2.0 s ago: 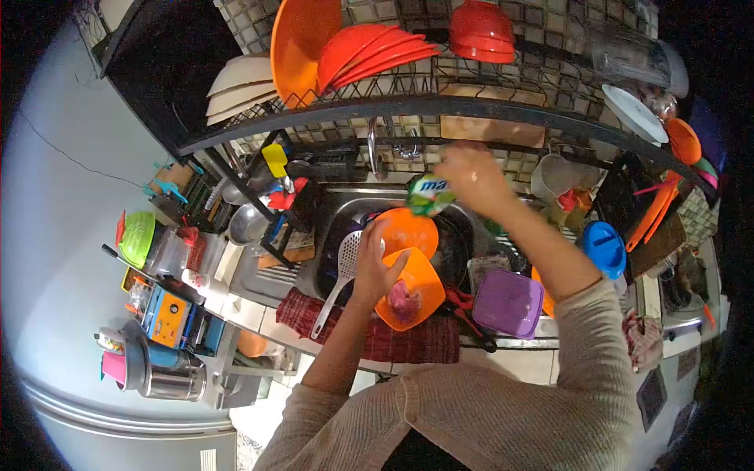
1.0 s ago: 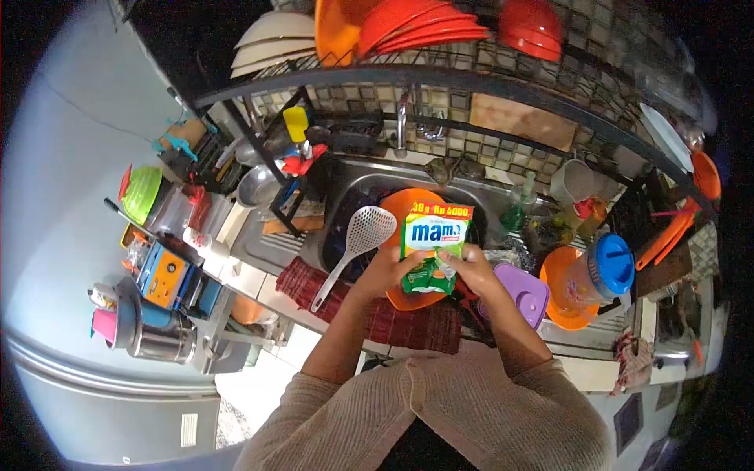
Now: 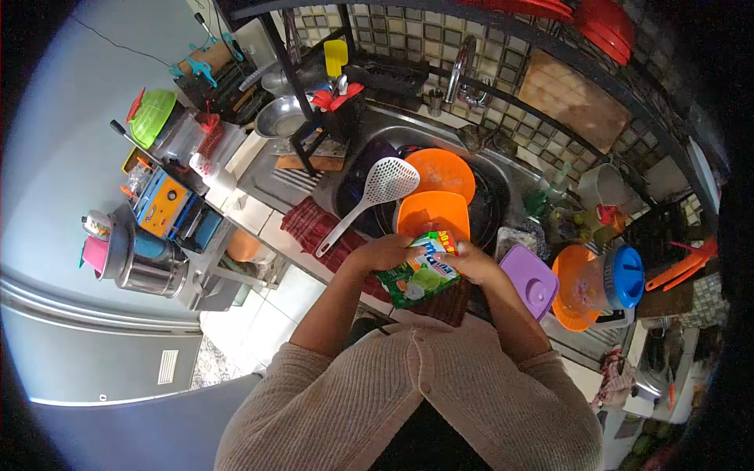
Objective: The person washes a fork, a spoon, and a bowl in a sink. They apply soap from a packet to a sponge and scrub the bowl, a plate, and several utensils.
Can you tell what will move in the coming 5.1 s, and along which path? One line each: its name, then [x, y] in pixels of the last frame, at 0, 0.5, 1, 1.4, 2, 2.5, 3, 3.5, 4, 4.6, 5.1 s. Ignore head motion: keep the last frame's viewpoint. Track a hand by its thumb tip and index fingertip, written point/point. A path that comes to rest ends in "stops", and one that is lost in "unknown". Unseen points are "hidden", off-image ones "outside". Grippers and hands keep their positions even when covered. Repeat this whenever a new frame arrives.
green dish soap pouch: [421, 270] [424, 265] [422, 241] [444, 210] [525, 174] [543, 175] stops
square orange bowl: [432, 220] [432, 220] [432, 220] [432, 220] [434, 229] [427, 226] [422, 236] [418, 238] [419, 240] stops
pink and green sponge: [432, 242] [432, 242] [432, 242] [432, 242] [432, 242] [419, 240] [433, 213] [433, 211] [420, 221] [407, 231] [417, 239]
left hand: [428, 251]/[415, 254] [424, 251]/[413, 246] [412, 219]/[412, 226] [407, 183]/[418, 197] [411, 238]/[403, 220] [402, 235]/[398, 221] [397, 238]/[390, 218] [396, 236]/[395, 221] [393, 235]/[394, 217] [396, 227]/[398, 224] [393, 226]/[398, 223]
right hand: [434, 254]/[431, 251] [442, 243]/[438, 255] [436, 210]/[430, 220] [465, 194]/[456, 194] [535, 147]/[532, 147] [421, 236]/[418, 222] [420, 210]/[424, 206] [418, 200]/[426, 217] [427, 227]/[414, 218] [408, 216]/[415, 211] [414, 239]/[411, 232]

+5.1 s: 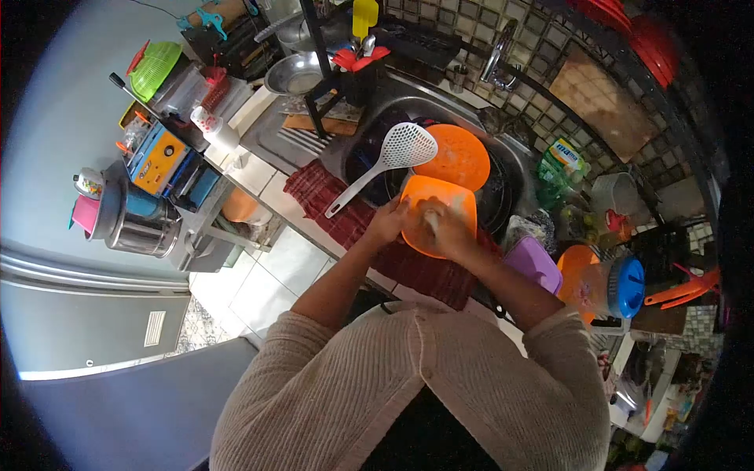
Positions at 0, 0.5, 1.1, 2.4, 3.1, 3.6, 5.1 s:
square orange bowl: [439, 215] [436, 208] [363, 168] [318, 161] stops
pink and green sponge: [431, 217] [422, 203] [341, 159] [481, 179] [493, 206] [523, 203] [441, 189]
round orange plate: [454, 154] [454, 154] [454, 154] [444, 151] [457, 162] [489, 165] [439, 216]
white slotted skimmer spoon: [391, 158] [391, 158] [391, 158] [391, 158] [391, 158] [396, 161] [413, 160]
left hand: [406, 200]/[410, 197] [401, 194]/[407, 196] [317, 161]/[319, 151] [278, 153]/[276, 145] [270, 155]/[269, 144] [335, 179]/[342, 170] [416, 235]/[421, 216]
right hand: [428, 216]/[424, 208] [417, 208]/[416, 199] [335, 160]/[332, 149] [481, 159]/[481, 157] [487, 177]/[487, 183] [515, 195]/[515, 193] [438, 198]/[435, 190]

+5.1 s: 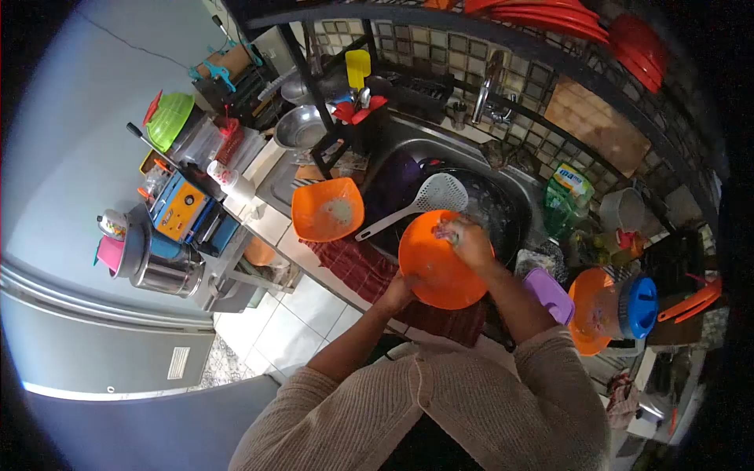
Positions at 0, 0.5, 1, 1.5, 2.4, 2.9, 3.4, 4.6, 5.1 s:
pink and green sponge: [448, 231] [455, 228] [451, 231] [435, 252] [453, 204] [433, 252] [420, 257] [436, 257] [421, 271]
left hand: [423, 280]/[428, 260] [423, 277]/[425, 261] [422, 279]/[428, 262] [423, 280]/[425, 260] [416, 276]/[420, 254] [405, 262]/[423, 250] [399, 257]/[421, 254] stops
right hand: [444, 242]/[440, 235] [454, 233]/[451, 225] [449, 228]/[449, 220] [435, 250]/[434, 240] [443, 181]/[444, 202] [432, 260]/[431, 238] [420, 263]/[414, 240] [445, 259]/[442, 250] [427, 266]/[429, 249]

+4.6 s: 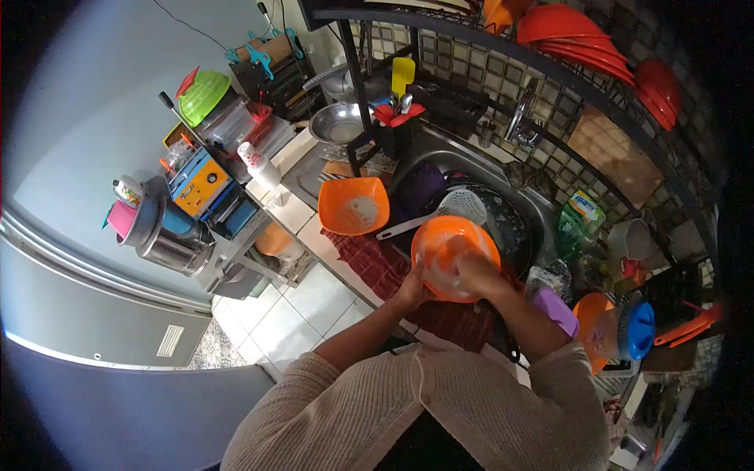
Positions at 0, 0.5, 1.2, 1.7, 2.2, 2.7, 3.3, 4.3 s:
pink and green sponge: [454, 263] [439, 274] [465, 238] [457, 236] [456, 238] [440, 236] [415, 244] [471, 253]
left hand: [418, 253]/[439, 254] [418, 255]/[439, 258] [428, 261]/[440, 257] [424, 258]/[438, 261] [419, 259]/[429, 254] [433, 267]/[431, 254] [437, 279]/[436, 260] [442, 280]/[439, 259]
right hand: [462, 265]/[461, 257] [446, 270]/[449, 254] [461, 247]/[457, 232] [452, 242]/[451, 219] [455, 239]/[455, 214] [440, 235]/[434, 217] [409, 239]/[416, 238] [474, 245]/[484, 222]

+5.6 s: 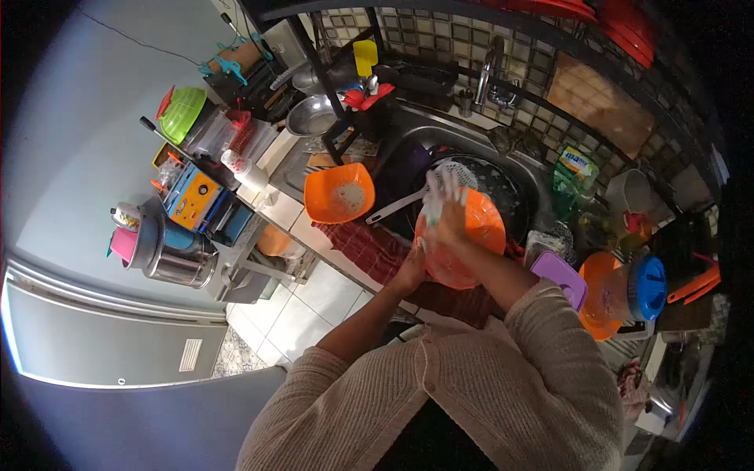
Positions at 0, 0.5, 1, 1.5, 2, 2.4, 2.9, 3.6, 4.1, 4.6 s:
pink and green sponge: [434, 210] [421, 253] [475, 229] [433, 206] [424, 231] [458, 243] [446, 199] [446, 208] [443, 215] [417, 204]
round orange plate: [461, 238] [454, 235] [455, 233] [455, 235] [454, 232] [447, 229] [451, 233] [445, 197] [429, 188] [424, 186]
left hand: [419, 239]/[434, 235] [400, 234]/[422, 226] [425, 240]/[433, 239] [431, 256]/[434, 244] [419, 240]/[428, 236] [426, 242]/[425, 234] [417, 239]/[418, 229] [407, 203]/[415, 196] [386, 192]/[391, 180] [383, 194]/[383, 181]
right hand: [430, 200]/[433, 172] [410, 250]/[410, 224] [467, 230]/[459, 207] [426, 206]/[421, 182] [419, 232]/[408, 205] [454, 241]/[454, 217] [442, 196]/[443, 187] [442, 224]/[433, 193] [441, 226]/[429, 213] [412, 210]/[399, 184]

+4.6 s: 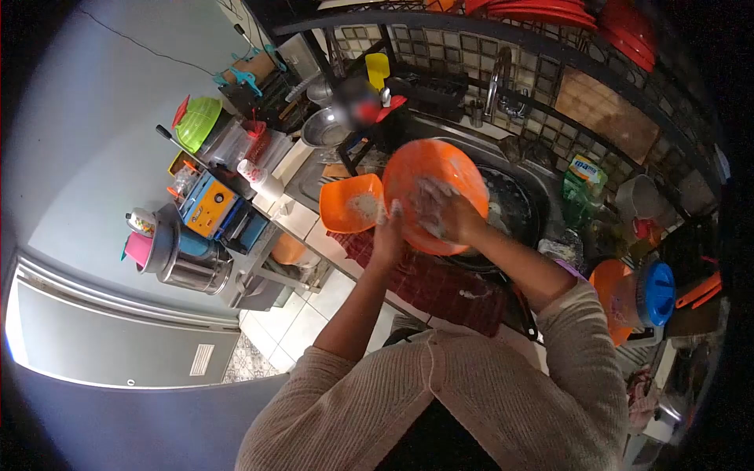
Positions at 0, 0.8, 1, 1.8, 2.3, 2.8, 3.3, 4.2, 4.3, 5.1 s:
pink and green sponge: [429, 214] [505, 222] [485, 226] [513, 199] [474, 201] [468, 219] [463, 234] [478, 214] [480, 214] [479, 243]
round orange plate: [436, 197] [342, 209] stops
clear plastic cup: hidden [465, 232] [462, 232] [485, 197] [447, 219] [421, 227] [460, 213] [462, 208] [472, 207] [486, 209]
left hand: [396, 204]/[397, 192] [326, 229]/[322, 220] [330, 225]/[320, 213] [393, 251]/[386, 241] [434, 220]/[425, 207] [426, 234]/[416, 224] [447, 210]/[442, 206] [478, 225]/[457, 198] [475, 224]/[460, 200] [463, 200]/[489, 207]
right hand: [424, 220]/[411, 194] [492, 211]/[497, 214] [484, 228]/[490, 223] [509, 205]/[505, 188] [459, 199]/[468, 191] [430, 243]/[431, 233] [466, 238]/[458, 228] [495, 199]/[473, 198] [484, 205]/[470, 203] [466, 246]/[480, 223]

